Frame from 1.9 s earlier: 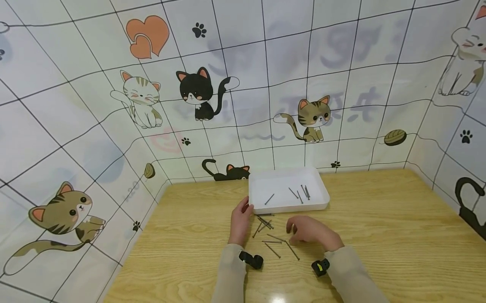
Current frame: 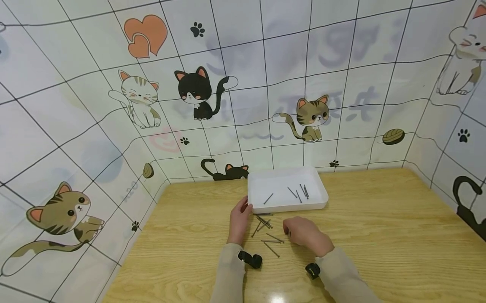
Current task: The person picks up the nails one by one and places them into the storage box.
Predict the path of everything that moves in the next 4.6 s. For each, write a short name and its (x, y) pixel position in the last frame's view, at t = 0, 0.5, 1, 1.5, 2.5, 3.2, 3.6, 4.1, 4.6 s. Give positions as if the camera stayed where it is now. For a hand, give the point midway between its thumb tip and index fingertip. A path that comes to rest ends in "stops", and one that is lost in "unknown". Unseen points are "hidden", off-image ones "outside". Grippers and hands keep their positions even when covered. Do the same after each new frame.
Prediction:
right hand: (291, 236) (292, 230) (294, 229) (294, 229) (293, 229) (289, 227) (284, 217) (285, 215) (286, 206)

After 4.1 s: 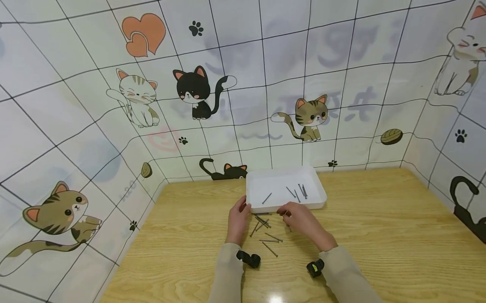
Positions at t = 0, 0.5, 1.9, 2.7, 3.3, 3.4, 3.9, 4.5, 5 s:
long metal nail: (283, 215) (288, 217) (285, 194) (282, 194) (284, 196) (285, 196) (285, 199) hidden hidden
right hand: (284, 215) (285, 206) (287, 183) (284, 183) (286, 186) (286, 187) (285, 192) stops

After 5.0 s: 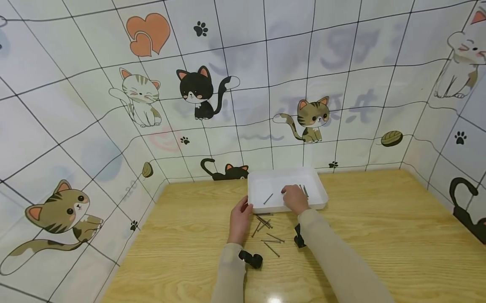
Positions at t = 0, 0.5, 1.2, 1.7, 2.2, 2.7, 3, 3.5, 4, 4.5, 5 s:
right hand: (287, 194) (288, 193) (288, 194) (289, 193) (289, 194) (288, 193) (288, 193) (286, 194) (286, 200) (282, 207) (279, 214)

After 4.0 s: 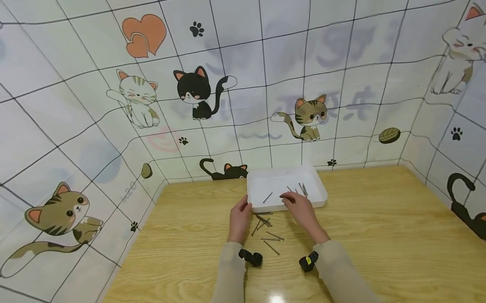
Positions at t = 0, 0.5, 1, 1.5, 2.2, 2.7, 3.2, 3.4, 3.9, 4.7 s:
long metal nail: (271, 240) (271, 240) (271, 240) (271, 240) (270, 235) (272, 234) (274, 228) (274, 226) (276, 220) (274, 211)
right hand: (284, 198) (281, 206) (278, 213) (273, 228) (276, 236) (282, 236) (280, 229) (280, 226) (277, 218) (274, 210)

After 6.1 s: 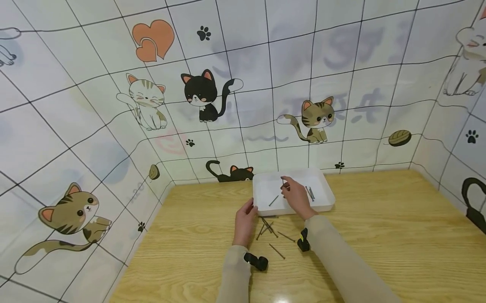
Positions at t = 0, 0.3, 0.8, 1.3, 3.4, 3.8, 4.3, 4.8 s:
right hand: (285, 183) (285, 184) (287, 185) (288, 189) (289, 197) (289, 197) (286, 191) (286, 188)

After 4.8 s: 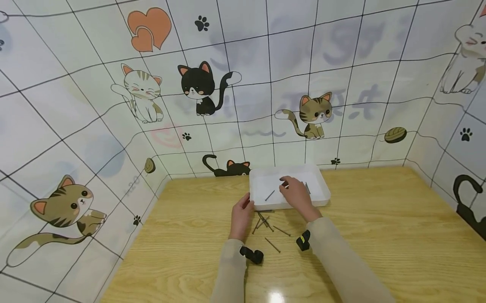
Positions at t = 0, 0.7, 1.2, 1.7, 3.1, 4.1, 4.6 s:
long metal nail: (282, 231) (282, 231) (282, 231) hidden (282, 226) (278, 201) (279, 192)
right hand: (283, 184) (278, 211) (278, 222) (281, 230) (284, 229) (279, 199) (279, 188)

